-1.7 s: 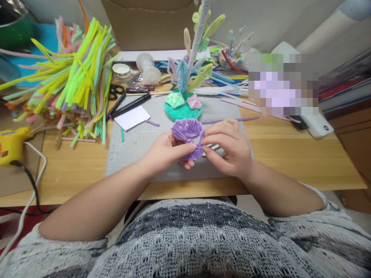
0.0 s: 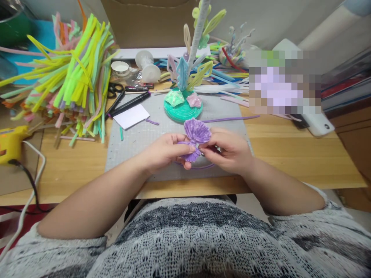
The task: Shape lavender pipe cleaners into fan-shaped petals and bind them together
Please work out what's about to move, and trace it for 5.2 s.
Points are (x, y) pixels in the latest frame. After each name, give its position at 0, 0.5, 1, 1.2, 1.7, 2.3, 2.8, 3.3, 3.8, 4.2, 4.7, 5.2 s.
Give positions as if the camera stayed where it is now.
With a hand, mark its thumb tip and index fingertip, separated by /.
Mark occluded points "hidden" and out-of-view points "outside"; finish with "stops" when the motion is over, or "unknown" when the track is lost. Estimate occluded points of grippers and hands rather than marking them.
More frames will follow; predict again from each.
lavender pipe-cleaner fan petals with tail: (195, 139) (196, 138) (196, 136) (198, 137) (197, 137) (192, 135) (193, 136) (194, 137) (195, 136) (195, 143) (197, 143) (183, 133)
left hand: (199, 152)/(195, 152) (199, 150)/(194, 150) (201, 152)/(192, 150) (201, 153)/(192, 153) (201, 152)/(188, 156) (197, 143)/(188, 148) (198, 146)/(193, 151) (199, 147)/(196, 152) (198, 145)/(194, 143) (196, 144)/(195, 146) (195, 148)/(193, 150) (178, 137)/(181, 138)
right hand: (201, 149)/(201, 154) (201, 148)/(199, 150) (204, 149)/(204, 158) (203, 152)/(204, 160) (202, 153)/(199, 158) (199, 146)/(193, 148) (201, 146)/(196, 150) (197, 147)/(197, 150) (196, 144)/(197, 144) (197, 142)/(200, 145) (196, 145)/(199, 148) (232, 133)/(223, 151)

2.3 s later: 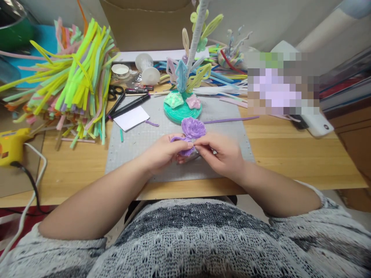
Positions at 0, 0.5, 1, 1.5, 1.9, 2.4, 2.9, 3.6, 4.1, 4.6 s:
lavender pipe-cleaner fan petals with tail: (191, 137) (192, 138) (194, 139) (195, 137) (194, 144) (196, 144) (182, 134) (195, 132) (198, 133) (201, 134)
left hand: (196, 145)/(188, 150) (197, 147)/(192, 152) (198, 149)/(195, 153) (197, 146)/(193, 144) (195, 146)/(195, 147) (194, 149)/(193, 151) (177, 139)/(180, 140) (189, 141)/(191, 143) (190, 138)/(193, 138) (191, 143)/(194, 143)
right hand: (198, 147)/(192, 149) (200, 148)/(195, 152) (197, 148)/(196, 152) (195, 146)/(196, 145) (196, 144)/(199, 146) (196, 146)/(198, 150) (230, 135)/(222, 152) (193, 143)/(192, 143) (197, 137)/(192, 142) (201, 139)/(199, 147)

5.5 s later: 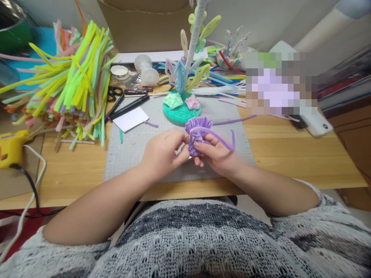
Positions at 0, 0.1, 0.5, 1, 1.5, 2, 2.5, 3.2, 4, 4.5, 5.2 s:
lavender pipe-cleaner fan petals with tail: (198, 136) (197, 136) (199, 135) (198, 136) (192, 140) (191, 141) (192, 137) (197, 134) (196, 131) (216, 113) (197, 140)
left hand: (186, 146)/(187, 148) (186, 147)/(187, 149) (191, 145)/(191, 145) (189, 146)/(192, 144) (184, 149)/(181, 150) (184, 151)/(183, 152) (184, 152)/(182, 154) (190, 144)/(193, 147) (195, 153)/(193, 158) (206, 192)/(194, 198) (194, 145)/(193, 127)
right hand: (192, 144)/(192, 148) (193, 144)/(192, 145) (193, 143)/(194, 145) (192, 144)/(195, 147) (188, 149)/(189, 151) (189, 150)/(188, 152) (188, 147)/(191, 151) (193, 142)/(196, 145) (193, 138)/(196, 142) (210, 114)/(215, 120) (197, 141)/(201, 149)

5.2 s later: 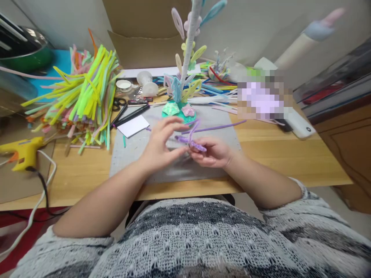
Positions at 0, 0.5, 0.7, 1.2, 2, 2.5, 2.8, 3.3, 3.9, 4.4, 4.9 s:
lavender pipe-cleaner fan petals with tail: (192, 143) (185, 146) (188, 150) (194, 151) (187, 156) (187, 163) (188, 164) (188, 156) (186, 144) (184, 144) (184, 148)
left hand: (189, 147)/(188, 132) (190, 143)/(182, 143) (190, 142)/(184, 137) (193, 149)/(186, 147) (192, 147)/(185, 146) (193, 146)/(185, 148) (190, 147)/(190, 146) (189, 150)/(194, 147) (189, 146)/(189, 139) (187, 146)/(185, 146) (187, 150)/(184, 151)
right hand: (192, 143)/(196, 150) (192, 143)/(189, 139) (189, 142)/(188, 146) (192, 144)/(191, 142) (187, 152)/(188, 153) (187, 158)/(187, 156) (189, 154)/(189, 155) (190, 150)/(189, 150) (189, 144)/(191, 141) (189, 146)/(191, 143) (195, 137)/(192, 140)

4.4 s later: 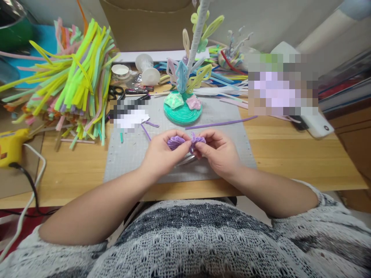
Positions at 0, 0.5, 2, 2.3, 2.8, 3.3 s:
lavender pipe-cleaner fan petals with tail: (189, 142) (189, 147) (190, 147) (190, 148) (191, 150) (192, 152)
left hand: (193, 144)/(190, 145) (193, 149)/(189, 150) (190, 148)/(188, 146) (191, 149)/(189, 149) (193, 153)/(190, 152) (193, 152)/(195, 154)
right hand: (196, 145)/(197, 141) (202, 134)/(198, 138) (222, 102)/(203, 121) (221, 111)/(214, 121) (204, 135)/(201, 131) (203, 137)/(197, 139)

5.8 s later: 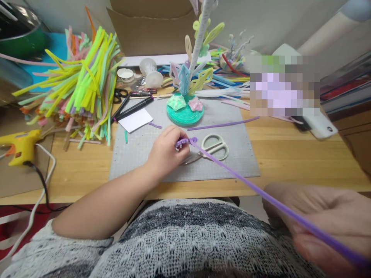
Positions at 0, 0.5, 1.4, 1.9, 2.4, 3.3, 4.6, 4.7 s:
lavender pipe-cleaner fan petals with tail: (188, 142) (191, 147) (190, 142) (190, 143) (189, 144) (189, 145) (191, 157) (191, 156)
left hand: (183, 143)/(187, 144) (195, 147)/(193, 151) (190, 145)/(192, 144) (188, 144)/(191, 145) (188, 145)/(190, 146) (188, 145)/(191, 146) (197, 153)/(195, 147) (194, 150)/(191, 149)

